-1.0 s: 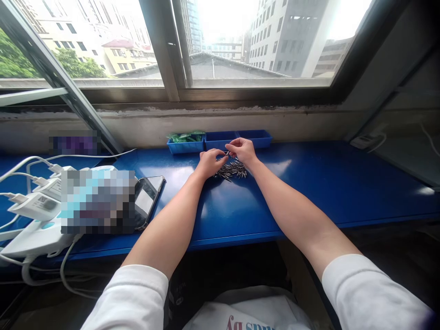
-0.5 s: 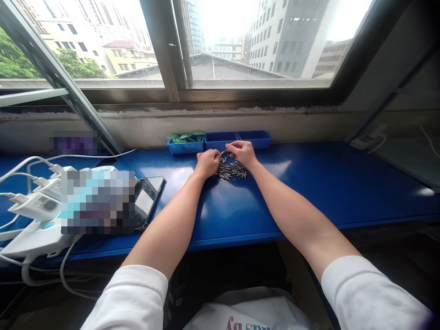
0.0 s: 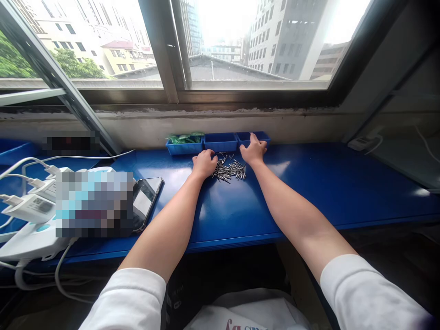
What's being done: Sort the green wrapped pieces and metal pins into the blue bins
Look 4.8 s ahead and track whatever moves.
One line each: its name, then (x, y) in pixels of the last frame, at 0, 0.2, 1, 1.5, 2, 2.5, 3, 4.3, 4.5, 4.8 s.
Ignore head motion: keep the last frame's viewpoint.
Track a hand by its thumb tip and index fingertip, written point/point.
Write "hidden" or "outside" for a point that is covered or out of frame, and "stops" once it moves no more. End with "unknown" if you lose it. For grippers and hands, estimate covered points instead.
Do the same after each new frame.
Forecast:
left hand: (215, 156)/(215, 154) (215, 157)/(215, 155) (223, 162)/(222, 162) (223, 162)/(222, 161) (223, 162)/(223, 162) (222, 161)/(221, 159) (218, 152)/(220, 157) (222, 161)/(219, 159) stops
right hand: (242, 146)/(250, 134) (241, 148)/(250, 137) (226, 161)/(226, 161) (228, 158)/(226, 161) (226, 162)/(226, 162) (226, 156)/(225, 159) (223, 150)/(226, 151) (227, 158)/(229, 156) (225, 161)/(226, 160) (225, 160)/(225, 161)

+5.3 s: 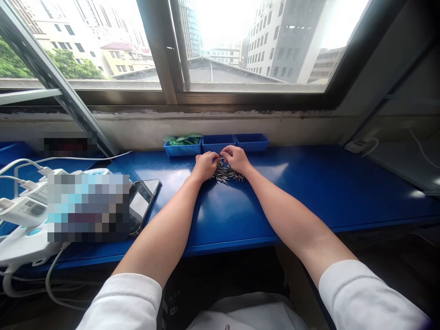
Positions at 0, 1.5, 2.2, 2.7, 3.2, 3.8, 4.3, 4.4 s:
left hand: (219, 158)/(221, 160) (217, 161)/(216, 161) (226, 169)/(218, 158) (225, 170)/(222, 160) (220, 166)/(220, 159) (219, 157)/(220, 154) (214, 154)/(217, 157) (214, 154)/(217, 157)
right hand: (221, 152)/(221, 155) (238, 151)/(246, 140) (223, 160)/(219, 154) (222, 160)/(218, 156) (224, 160)/(224, 159) (226, 152)/(226, 160) (220, 154)/(220, 154) (220, 154)/(220, 154)

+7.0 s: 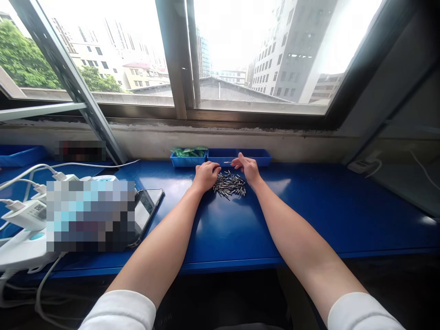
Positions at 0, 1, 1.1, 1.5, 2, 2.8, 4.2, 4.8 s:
small metal pin: hidden hidden hidden (236, 173) (227, 169) (232, 159) hidden hidden
left hand: (218, 168)/(220, 167) (219, 174)/(219, 176) (220, 174)/(220, 176) (219, 174)/(219, 175) (224, 173)/(225, 169) (221, 169)/(219, 166) (219, 175)/(218, 173) (220, 172)/(220, 167)
right hand: (240, 152)/(233, 163) (238, 174)/(238, 175) (237, 171)/(238, 175) (237, 174)/(238, 176) (228, 170)/(229, 171) (235, 162)/(234, 162) (231, 175)/(231, 176) (230, 170)/(229, 174)

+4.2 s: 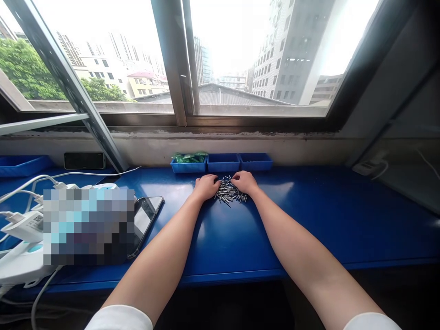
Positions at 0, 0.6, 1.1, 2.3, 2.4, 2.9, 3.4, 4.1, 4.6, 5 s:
small metal pin: hidden hidden (225, 179) (227, 174) (226, 175) (222, 174) (227, 185) (234, 178) (245, 197) (235, 180)
left hand: (220, 180)/(220, 178) (221, 177)/(221, 173) (220, 176)/(224, 178) (217, 174)/(218, 172) (215, 173)/(216, 170) (215, 176)/(214, 172) (225, 187)/(223, 182) (225, 179)/(224, 177) (241, 196)/(241, 194) (235, 185)/(236, 192)
right hand: (232, 180)/(232, 181) (232, 175)/(231, 180) (228, 179)/(226, 179) (231, 174)/(229, 178) (231, 174)/(229, 177) (230, 175)/(228, 181) (234, 182)/(233, 198) (245, 177)/(243, 189) (249, 200)/(246, 202) (240, 177)/(237, 177)

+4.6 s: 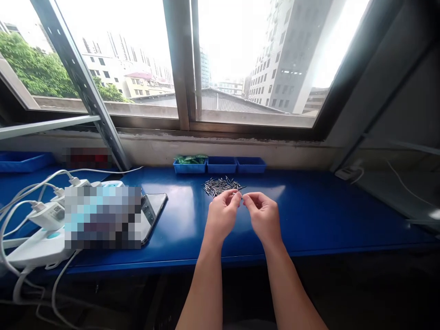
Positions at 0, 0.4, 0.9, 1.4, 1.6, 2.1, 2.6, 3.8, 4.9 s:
small metal pin: (241, 195) (233, 182) (232, 172) hidden hidden hidden hidden hidden hidden
left hand: (238, 194)/(238, 193) (233, 186)/(233, 192) (227, 177)/(222, 176) (214, 181)/(211, 178) (214, 182)/(210, 179) (214, 184)/(211, 181) (214, 186)/(212, 182) (212, 211)/(212, 204) (214, 194)/(210, 189)
right hand: (245, 197)/(242, 200) (237, 179)/(234, 179) (236, 176)/(235, 169) (241, 182)/(249, 168) (241, 180)/(250, 166) (238, 173)/(247, 162) (242, 175)/(245, 168) (246, 205)/(244, 201) (231, 207)/(231, 197)

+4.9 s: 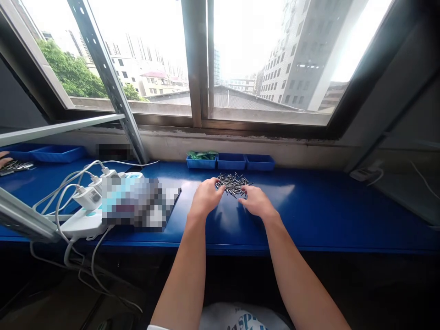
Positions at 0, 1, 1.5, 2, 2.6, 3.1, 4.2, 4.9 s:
left hand: (224, 185)/(220, 180) (230, 183)/(234, 180) (228, 178)/(227, 176) (220, 182)/(219, 180) (215, 182)/(215, 180) (215, 181)/(214, 180) (212, 181)/(213, 180) (214, 177)/(214, 178)
right hand: (240, 198)/(240, 189) (237, 187)/(235, 185) (237, 176)/(235, 176) (251, 169)/(254, 159) (245, 171)/(249, 165) (239, 179)/(241, 177) (231, 190)/(230, 189) (229, 183)/(227, 185)

